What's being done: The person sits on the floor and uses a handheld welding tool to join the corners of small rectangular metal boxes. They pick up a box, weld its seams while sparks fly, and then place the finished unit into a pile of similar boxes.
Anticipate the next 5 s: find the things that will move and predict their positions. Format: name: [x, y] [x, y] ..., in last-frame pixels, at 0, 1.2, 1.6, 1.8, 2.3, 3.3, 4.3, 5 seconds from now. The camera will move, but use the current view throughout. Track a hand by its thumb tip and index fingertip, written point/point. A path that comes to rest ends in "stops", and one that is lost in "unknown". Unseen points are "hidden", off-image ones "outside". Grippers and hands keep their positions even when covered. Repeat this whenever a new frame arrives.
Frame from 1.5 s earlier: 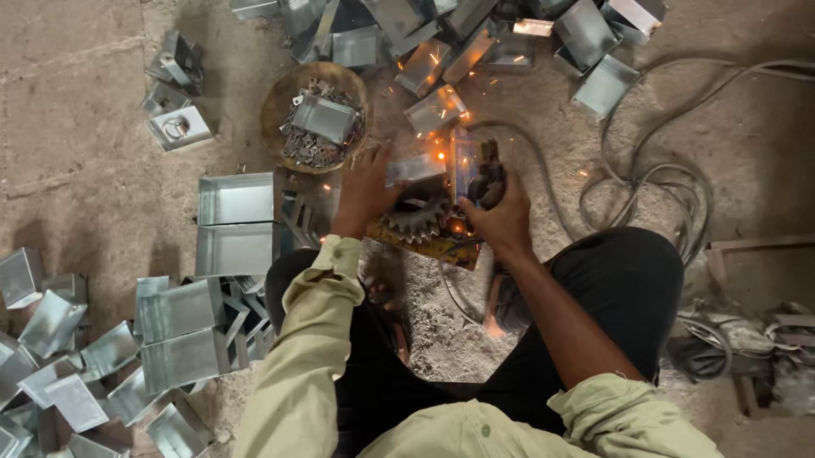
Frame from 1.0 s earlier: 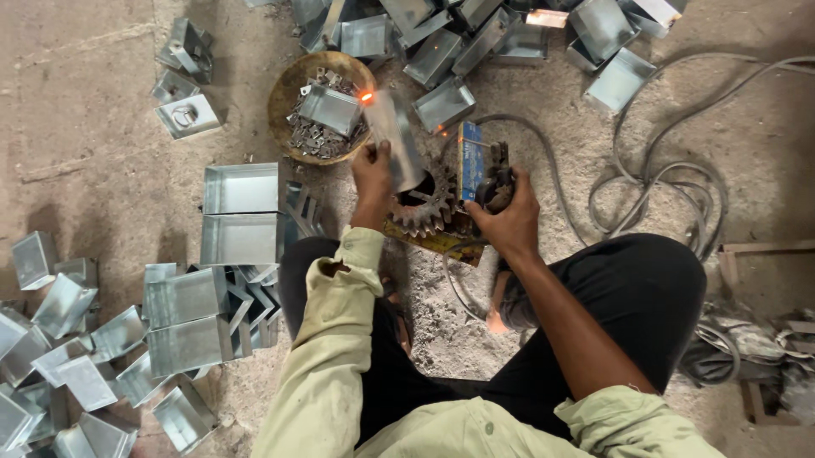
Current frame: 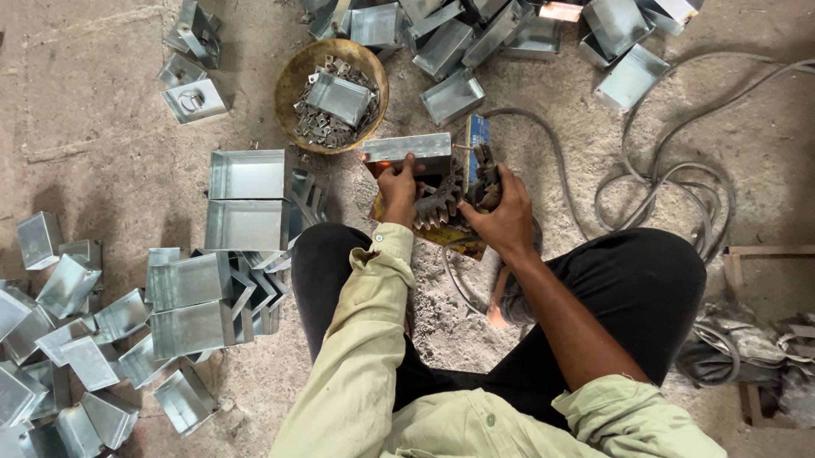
right hand: [463, 206]/[501, 164] [463, 207]/[497, 165] [464, 207]/[492, 169] [469, 203]/[484, 174] [467, 201]/[496, 168] [463, 210]/[489, 172] [463, 208]/[497, 167] [462, 207]/[496, 168]

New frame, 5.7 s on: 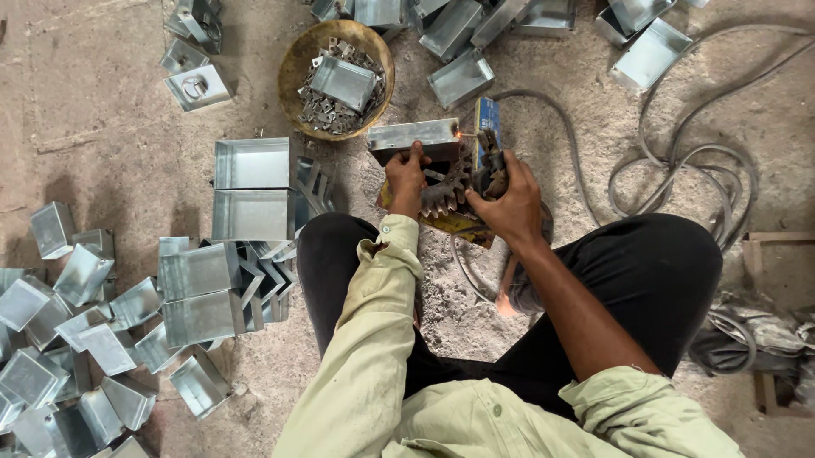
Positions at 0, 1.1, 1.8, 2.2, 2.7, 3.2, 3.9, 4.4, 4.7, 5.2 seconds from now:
small galvanized metal box: [413, 141] [408, 144] [407, 141] [406, 139] [404, 143] [405, 143] [415, 156] [425, 155] [417, 155] [417, 155]
welding electrode holder with blue card shield: [490, 168] [488, 170] [496, 159] [501, 153] [498, 156] [499, 156] [512, 149] [501, 161] [490, 166] [483, 165]
left hand: [418, 142]/[421, 157] [418, 141]/[419, 156] [416, 138]/[421, 145] [411, 140]/[415, 154] [408, 141]/[411, 153] [410, 140]/[412, 154] [419, 188]/[418, 178] [428, 137]/[425, 140] [411, 133]/[411, 110] [381, 128]/[375, 115]
right hand: [470, 194]/[504, 150] [469, 194]/[503, 150] [477, 181]/[499, 148] [476, 176]/[512, 137] [471, 178]/[509, 142] [472, 179]/[511, 141] [482, 170]/[514, 142] [475, 181]/[514, 143] [468, 187]/[504, 148] [461, 183]/[494, 152]

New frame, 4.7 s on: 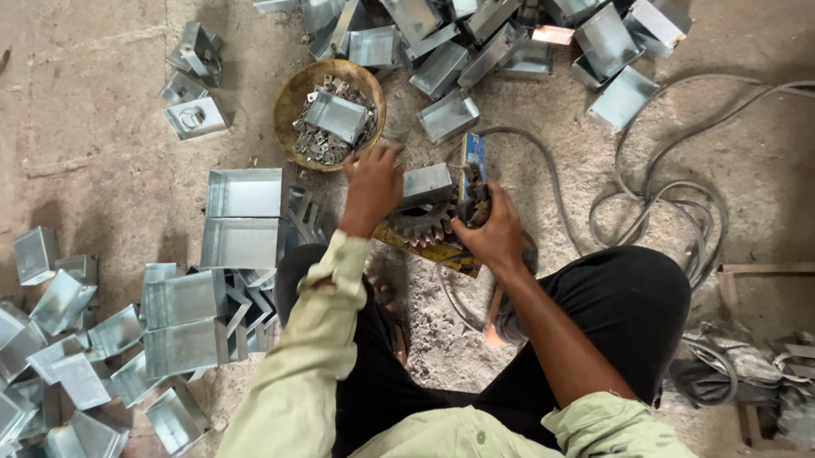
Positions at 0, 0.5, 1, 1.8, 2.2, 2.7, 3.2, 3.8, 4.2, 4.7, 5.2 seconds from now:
small galvanized metal box: [415, 187] [415, 187] [415, 187] [415, 187] [404, 194] [393, 170] [391, 170] [390, 171] [396, 169] [399, 178] [137, 212]
welding electrode holder with blue card shield: [475, 200] [468, 199] [465, 200] [471, 194] [470, 197] [465, 203] [460, 205] [458, 204] [465, 204] [491, 197] [499, 185]
left hand: [401, 170]/[400, 149] [372, 165]/[367, 154] [368, 167]/[366, 155] [369, 168]/[364, 154] [410, 208]/[400, 175] [396, 169]/[389, 171] [392, 173]/[395, 179] [394, 173]/[396, 182] [393, 173]/[400, 180] [407, 183]/[409, 183] [144, 227]/[139, 213]
right hand: [455, 220]/[488, 183] [448, 216]/[478, 187] [445, 222]/[472, 189] [447, 217]/[479, 183] [448, 218]/[479, 183] [443, 223]/[474, 189] [439, 230]/[468, 194] [439, 229]/[461, 195] [445, 224]/[465, 198] [462, 218]/[492, 193] [474, 204]/[511, 170]

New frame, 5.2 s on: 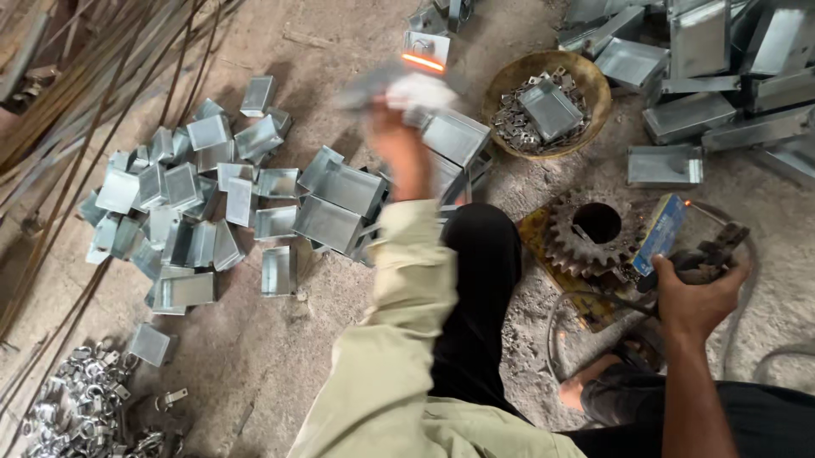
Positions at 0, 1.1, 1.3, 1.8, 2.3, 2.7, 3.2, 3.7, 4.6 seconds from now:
small galvanized metal box: hidden [383, 167] [539, 168] [604, 215] [611, 214] [611, 214] [611, 214] [604, 215] [603, 196]
welding electrode holder with blue card shield: [700, 261] [684, 263] [693, 264] [680, 260] [664, 261] [669, 264] stops
left hand: [380, 105]/[380, 91] [365, 193]/[368, 176] [529, 174]/[557, 154] [622, 204]/[632, 195] [584, 150]/[593, 136] [585, 151]/[594, 136] [576, 151]/[584, 134] [606, 233]/[616, 186] [601, 195]/[599, 202]
right hand: [657, 261]/[726, 255] [644, 263]/[697, 258] [650, 265]/[709, 260] [638, 267]/[702, 257] [627, 268]/[689, 253] [630, 268]/[689, 253] [634, 266]/[692, 255] stops

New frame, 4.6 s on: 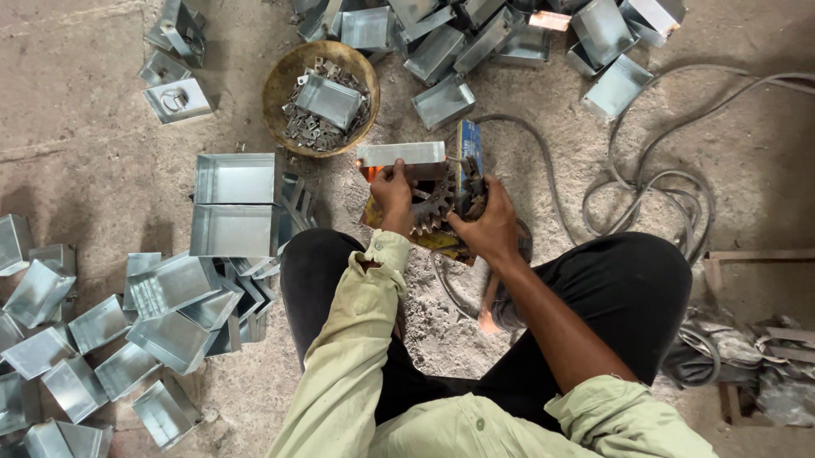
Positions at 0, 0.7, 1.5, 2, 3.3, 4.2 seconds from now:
small galvanized metal box: [401, 160] [402, 162] [397, 177] [405, 181] [412, 177] [404, 160]
left hand: [400, 159]/[403, 166] [403, 161]/[408, 166] [414, 175]/[413, 175] [417, 175]/[421, 167] [373, 141]/[365, 140] [406, 173]/[393, 153]

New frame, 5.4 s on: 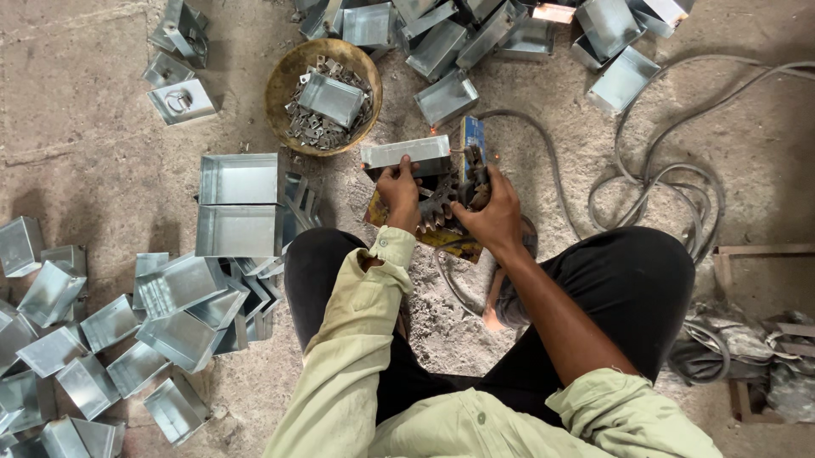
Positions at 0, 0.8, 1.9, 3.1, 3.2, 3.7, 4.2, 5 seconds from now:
small galvanized metal box: [406, 156] [406, 158] [407, 158] [410, 162] [410, 164] [412, 162] [211, 158] hidden
welding electrode holder with blue card shield: [476, 182] [488, 181] [478, 183] [494, 179] [508, 175] [522, 169] [532, 172] [530, 168]
left hand: [406, 157]/[411, 163] [407, 159]/[412, 164] [405, 162]/[411, 167] [407, 165]/[412, 166] [415, 161]/[417, 162] [415, 156]/[412, 156] [184, 173]/[187, 164] [281, 253]/[271, 256]
right hand: [454, 205]/[485, 166] [476, 186]/[481, 181] [459, 207]/[488, 169] [471, 197]/[491, 177] [485, 190]/[506, 169] [501, 177]/[516, 170] [511, 173]/[528, 164] [506, 176]/[522, 174]

